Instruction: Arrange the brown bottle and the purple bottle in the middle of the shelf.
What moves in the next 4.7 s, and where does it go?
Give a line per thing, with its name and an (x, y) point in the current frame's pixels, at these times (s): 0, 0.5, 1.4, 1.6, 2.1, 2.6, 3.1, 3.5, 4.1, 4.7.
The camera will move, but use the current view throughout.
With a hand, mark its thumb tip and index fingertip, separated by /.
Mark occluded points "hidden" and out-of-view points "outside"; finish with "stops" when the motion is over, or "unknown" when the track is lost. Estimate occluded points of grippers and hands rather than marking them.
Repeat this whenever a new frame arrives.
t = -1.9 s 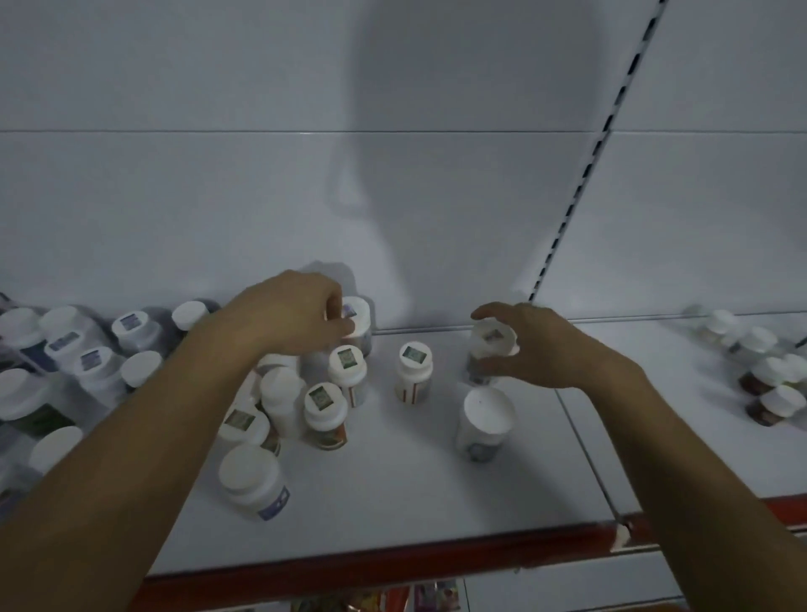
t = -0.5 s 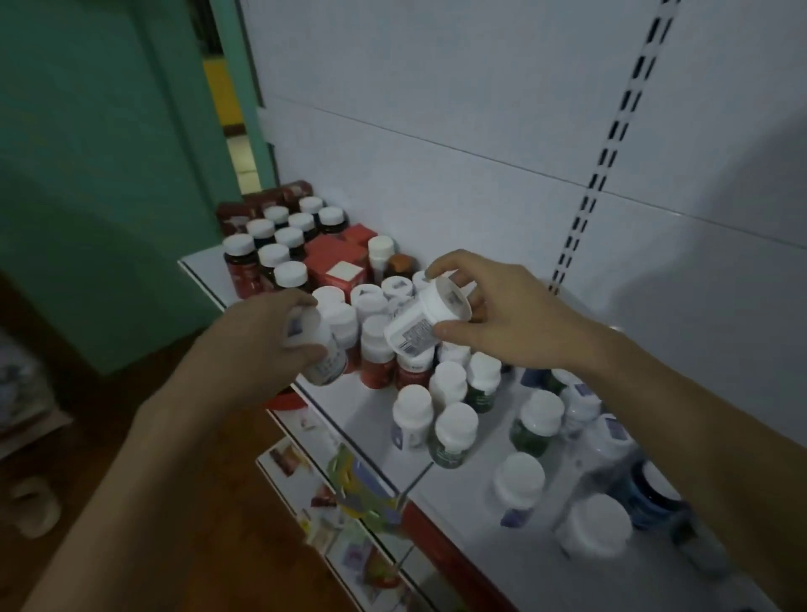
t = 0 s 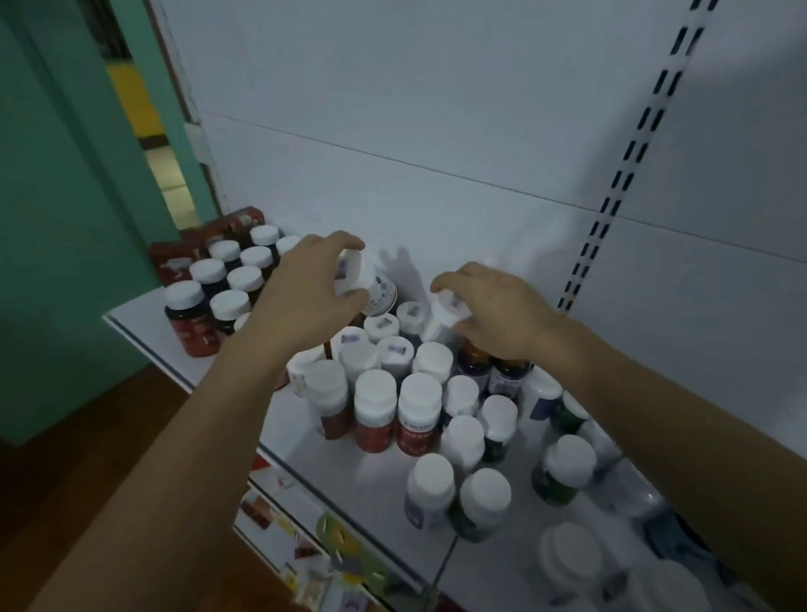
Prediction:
white bottle with printed label: (368, 283) (432, 276) hidden hidden hidden hidden hidden hidden hidden hidden
white bottle with barcode label: hidden hidden hidden hidden outside outside outside (689, 423) (368, 329) (469, 305)
white bottle with barcode label: hidden hidden hidden hidden outside outside outside outside (481, 336) (520, 352)
left hand: (362, 295)/(363, 248) (423, 282)/(433, 239) (535, 395)/(550, 373) (622, 451)/(645, 411) outside outside outside (702, 423)/(664, 389) (373, 339)/(354, 304) (467, 313)/(470, 274)
right hand: (459, 323)/(434, 288) (478, 368)/(478, 354) (620, 432)/(607, 400) (797, 531)/(767, 482) outside outside outside outside (490, 343)/(488, 307) (533, 365)/(514, 330)

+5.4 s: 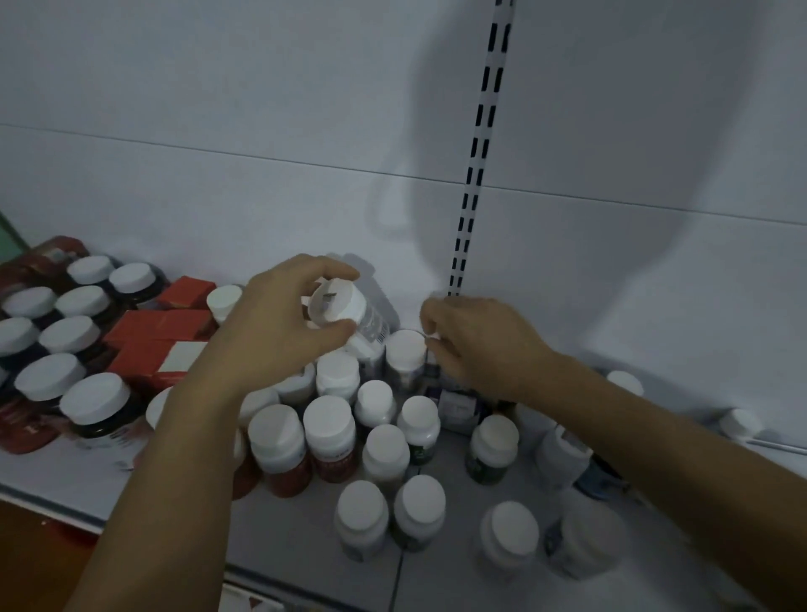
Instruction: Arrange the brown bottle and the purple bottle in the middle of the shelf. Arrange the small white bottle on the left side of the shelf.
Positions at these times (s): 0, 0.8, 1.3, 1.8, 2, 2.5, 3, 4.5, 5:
white bottle with barcode label: (349, 312) (397, 362) (414, 359) (426, 359) (426, 359) hidden hidden hidden hidden
brown bottle with orange cap: (464, 406) (450, 398) (462, 396) stops
small white bottle: (736, 429) (736, 429) (736, 429) (735, 433) (727, 435) outside outside outside outside
left hand: (352, 323)/(356, 276) (393, 383)/(420, 341) (419, 371)/(430, 340) (687, 422)/(688, 363) (755, 472)/(747, 420) outside outside outside outside
right hand: (432, 342)/(436, 332) (455, 412)/(460, 371) (516, 375)/(508, 349) (752, 435)/(745, 413) (750, 451)/(735, 416) outside outside outside outside

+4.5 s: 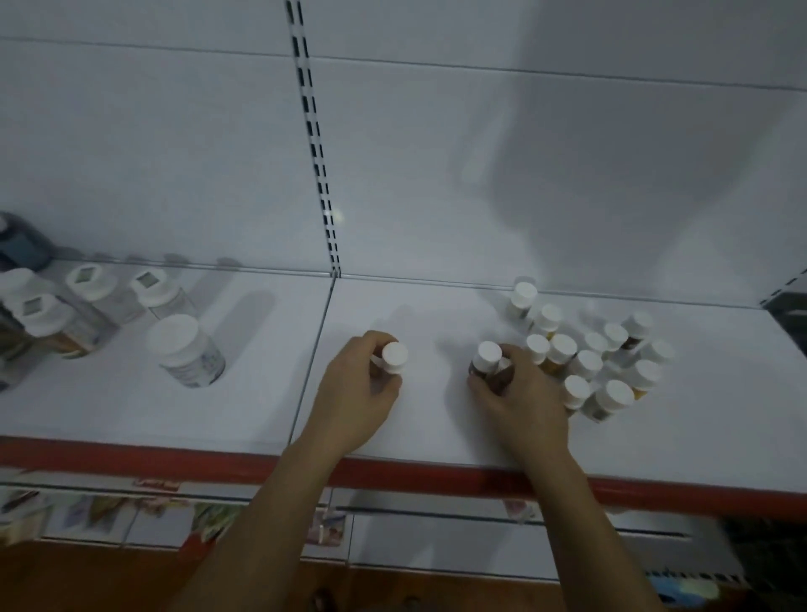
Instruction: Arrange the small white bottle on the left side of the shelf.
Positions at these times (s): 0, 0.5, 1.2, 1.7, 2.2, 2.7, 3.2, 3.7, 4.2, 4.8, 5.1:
small white bottle: (391, 360) (438, 354) outside outside outside outside outside outside outside outside outside
small white-capped bottle with brown label: (485, 361) (487, 363) (77, 344) outside outside outside outside outside outside outside outside
left hand: (397, 375)/(398, 350) (447, 368)/(443, 344) outside outside outside outside outside outside outside outside outside
right hand: (475, 369)/(491, 350) (475, 370)/(490, 357) (125, 357)/(105, 314) outside outside outside outside outside outside outside outside

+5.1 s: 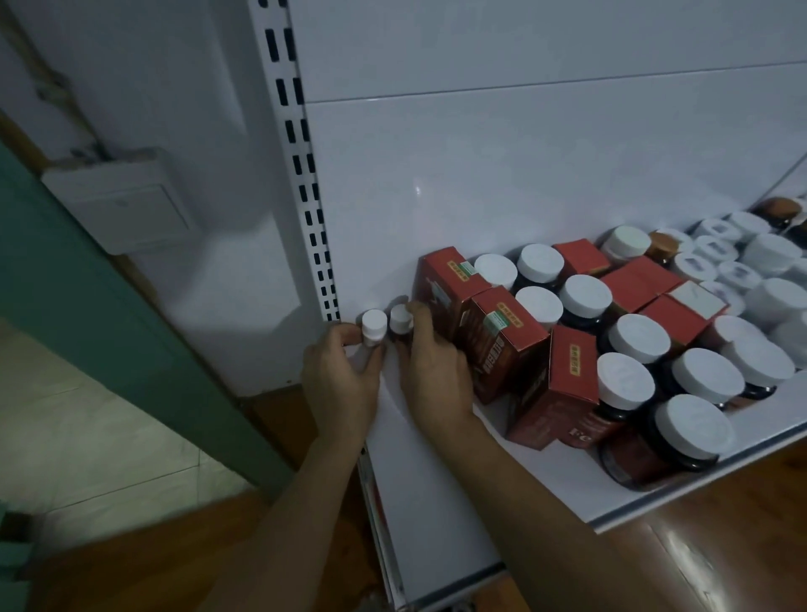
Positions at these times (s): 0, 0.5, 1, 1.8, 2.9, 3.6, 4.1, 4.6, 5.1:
red carton: (446, 286) (446, 286) (453, 286) (527, 193) outside outside outside outside outside
pair of red cartons: (530, 363) (530, 363) (496, 370) (761, 241) outside outside outside outside outside
left hand: (386, 338)/(364, 334) (373, 325)/(395, 282) (447, 294)/(471, 248) (568, 177)/(493, 124) outside outside outside outside outside
right hand: (395, 334)/(408, 302) (467, 339)/(461, 331) (494, 335)/(515, 297) (791, 184)/outside outside outside outside outside outside

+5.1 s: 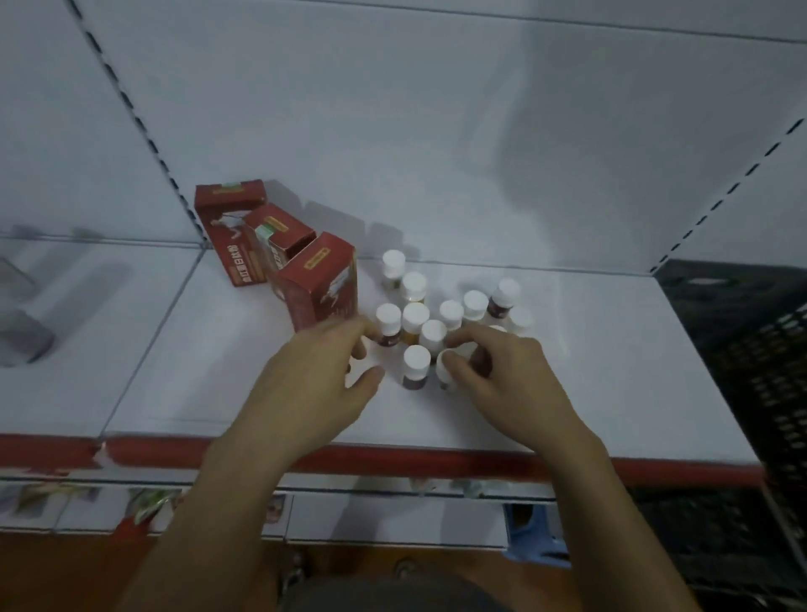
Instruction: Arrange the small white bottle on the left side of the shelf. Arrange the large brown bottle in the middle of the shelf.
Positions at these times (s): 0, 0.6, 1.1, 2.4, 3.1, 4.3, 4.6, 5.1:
small dark bottle with white cap: (415, 367) (360, 385) outside outside outside outside outside outside
small dark bottle with white cap: (449, 367) (425, 376) outside outside outside outside stops
left hand: (384, 367)/(385, 335) (379, 400)/(351, 398) outside outside outside outside outside outside
right hand: (450, 353)/(445, 348) (409, 393)/(412, 376) outside outside outside outside outside outside

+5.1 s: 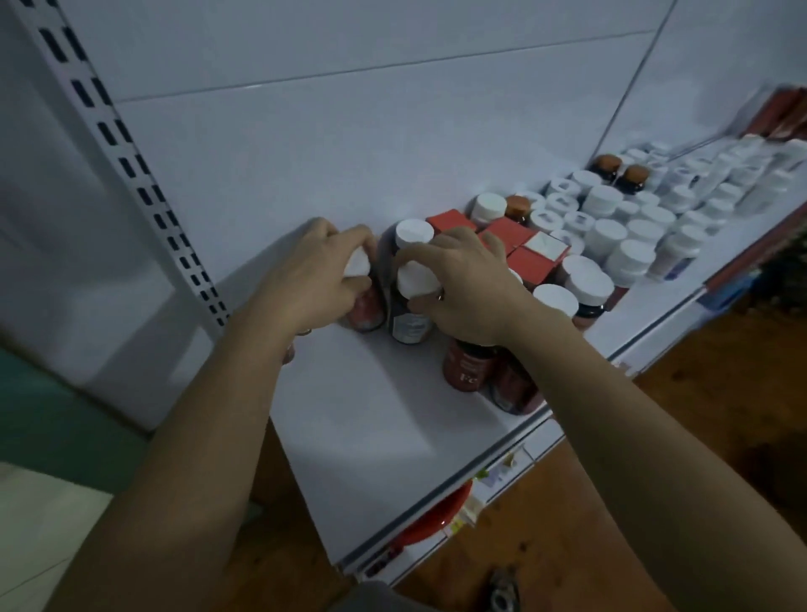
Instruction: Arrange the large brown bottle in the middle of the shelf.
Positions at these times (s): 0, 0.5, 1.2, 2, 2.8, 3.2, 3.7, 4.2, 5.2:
large brown bottle with red label: (362, 290) (616, 197) outside outside (801, 116) (801, 112) (801, 112) (801, 112) hidden
large brown bottle with pale label: (414, 304) (804, 212) outside outside outside outside outside outside hidden
left hand: (366, 276)/(375, 259) (670, 182)/(654, 135) outside outside outside outside outside outside outside
right hand: (415, 301)/(399, 262) outside outside outside outside outside outside outside outside

